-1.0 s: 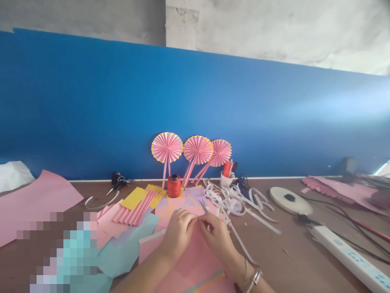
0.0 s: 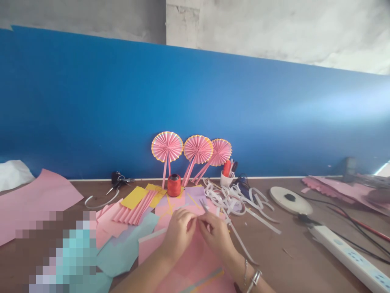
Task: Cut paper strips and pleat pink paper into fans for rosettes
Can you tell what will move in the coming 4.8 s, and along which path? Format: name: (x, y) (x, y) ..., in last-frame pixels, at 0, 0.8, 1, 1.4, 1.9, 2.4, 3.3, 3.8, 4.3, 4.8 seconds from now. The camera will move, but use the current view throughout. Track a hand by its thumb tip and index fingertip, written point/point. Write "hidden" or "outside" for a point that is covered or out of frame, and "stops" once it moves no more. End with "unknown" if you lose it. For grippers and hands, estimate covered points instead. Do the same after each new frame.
pink paper sheet with blue and yellow border: (188, 263) (188, 263) (185, 258) (176, 251) (188, 260) (195, 259) (193, 257) (192, 261) (188, 266) (188, 266)
black-handled scissors: (205, 209) (206, 209) (206, 211) (205, 216) (205, 218) (209, 214) hidden hidden (218, 214) (218, 214)
white tape backing strip: (160, 233) (160, 233) (187, 212) (139, 198) (100, 195) hidden hidden hidden hidden hidden
long yellow paper strip: (193, 199) (193, 199) (193, 199) (193, 199) (193, 199) (193, 199) (193, 199) (189, 195) (164, 231) (168, 229)
left hand: (193, 219)/(198, 222) (193, 218)/(196, 222) (182, 206)/(183, 210) (114, 188)/(116, 190) (88, 200)/(87, 205) (171, 271)/(184, 265) (171, 291)/(175, 269) (176, 291)/(179, 282) (149, 222)/(152, 232) (157, 227)/(154, 236)
right hand: (202, 223)/(196, 225) (202, 222)/(197, 225) (208, 225)/(205, 229) (218, 235)/(213, 235) (218, 227)/(219, 232) (219, 220)/(212, 216) (202, 200)/(203, 199) (199, 203)/(195, 202) (188, 229)/(181, 230) (188, 226)/(182, 224)

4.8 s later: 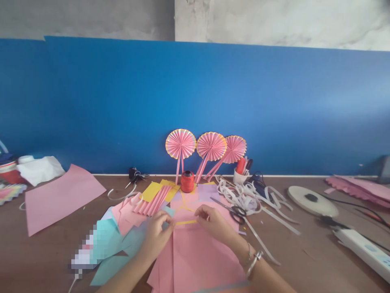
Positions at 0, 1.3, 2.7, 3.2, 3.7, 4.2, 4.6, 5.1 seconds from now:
short yellow paper strip: (189, 210) (189, 210) (189, 210) (189, 210) (189, 210) (189, 208) (201, 218) (206, 219)
left hand: (173, 220)/(171, 228) (171, 223)/(172, 230) (169, 225)/(170, 229) (171, 229)/(181, 224) (195, 259)/(205, 249) (197, 267)/(206, 257) (191, 271)/(205, 259) (190, 250)/(202, 247)
right hand: (202, 221)/(196, 219) (205, 226)/(196, 221) (205, 227)/(196, 219) (208, 226)/(198, 215) (216, 200)/(212, 201) (196, 210)/(192, 214) (211, 217)/(204, 218) (215, 217)/(207, 213)

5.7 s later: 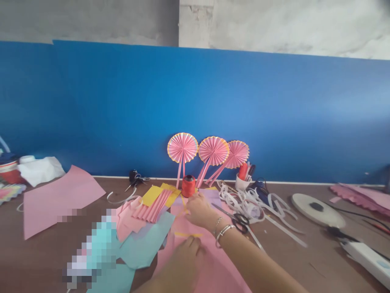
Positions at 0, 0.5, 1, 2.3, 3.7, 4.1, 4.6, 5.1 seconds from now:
long yellow paper strip: (185, 206) (185, 206) (186, 208) (177, 211) (190, 220) (191, 226) (203, 232) (203, 235)
left hand: (197, 266)/(201, 256) (194, 257)/(202, 255) (193, 258)/(202, 254) (184, 212)/(186, 215) (193, 224)/(194, 223) (192, 226)/(193, 234) (195, 238)/(201, 244) (197, 245)/(203, 253)
right hand: (187, 212)/(188, 212) (194, 211)/(195, 213) (191, 211)/(191, 207) (194, 212)/(189, 201) (199, 219)/(194, 225) (199, 226)/(193, 228) (212, 227)/(210, 232) (213, 231)/(210, 236)

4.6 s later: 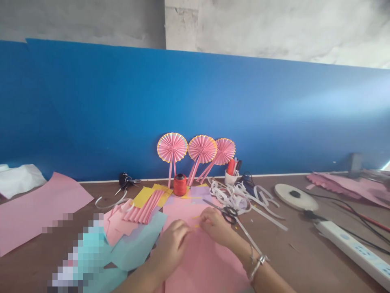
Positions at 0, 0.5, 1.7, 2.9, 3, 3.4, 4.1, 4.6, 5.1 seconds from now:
long yellow paper strip: (194, 227) (194, 231) (196, 231) (202, 229) stops
left hand: (188, 234)/(194, 239) (189, 241)/(196, 248) (188, 241)/(194, 248) (186, 246)/(195, 241) (185, 245)/(195, 241) (186, 245)/(195, 238) (186, 245)/(196, 238) (184, 246)/(194, 235) (180, 249)/(188, 235)
right hand: (204, 222)/(202, 227) (205, 226)/(203, 231) (204, 226)/(203, 231) (215, 224)/(217, 230) (216, 225)/(219, 230) (217, 227)/(218, 229) (218, 228)/(217, 227) (228, 221)/(222, 221) (220, 228)/(213, 225)

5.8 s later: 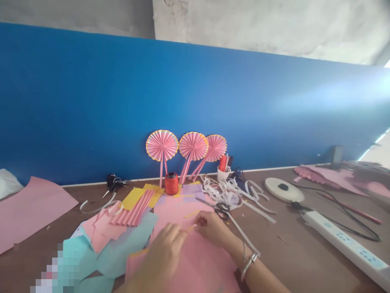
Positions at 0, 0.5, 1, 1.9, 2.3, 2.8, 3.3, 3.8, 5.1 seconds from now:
pink paper sheet with blue and yellow border: (182, 264) (169, 260) (163, 265) stops
long yellow paper strip: (159, 231) (155, 229) (148, 239) stops
long yellow paper strip: (190, 229) (185, 228) (178, 235) (171, 235) stops
short yellow paper strip: (189, 216) (189, 216) (190, 215) (193, 229) stops
left hand: (171, 248)/(186, 239) (188, 268)/(196, 253) (188, 267)/(198, 253) (182, 265)/(194, 248) (183, 265)/(194, 247) (188, 264)/(196, 247) (189, 264)/(196, 248) (187, 265)/(196, 248) (183, 268)/(194, 251)
right hand: (200, 230)/(195, 226) (202, 220)/(198, 219) (191, 216)/(190, 217) (201, 229)/(196, 227) (201, 231)/(195, 220) (200, 231)/(194, 220) (199, 231)/(194, 220) (200, 231)/(194, 220) (202, 231)/(200, 230)

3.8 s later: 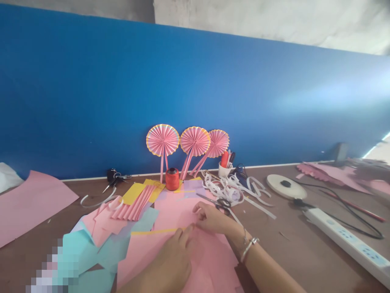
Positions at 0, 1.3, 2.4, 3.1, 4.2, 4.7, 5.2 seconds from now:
pink paper sheet with blue and yellow border: (161, 260) (162, 259) (164, 258) (166, 253) (186, 253) (190, 241) (192, 240)
long yellow paper strip: (147, 233) (147, 233) (139, 231) (134, 230) hidden (167, 215) (169, 217)
long yellow paper strip: (171, 231) (171, 231) (178, 222) (172, 217) hidden (189, 212) (190, 213)
short yellow paper strip: (193, 226) (191, 224) (190, 220) (185, 212) hidden (200, 210) (200, 211)
left hand: (188, 259)/(196, 243) (183, 262)/(194, 245) (175, 225)/(178, 229) (170, 220)/(173, 222) (179, 224)/(177, 213) (188, 258)/(190, 243) (196, 261)/(197, 241)
right hand: (200, 226)/(195, 215) (202, 226)/(200, 225) (200, 221)/(196, 225) (201, 202)/(195, 202) (205, 225)/(198, 211) (206, 203)/(203, 202) (194, 196)/(191, 199)

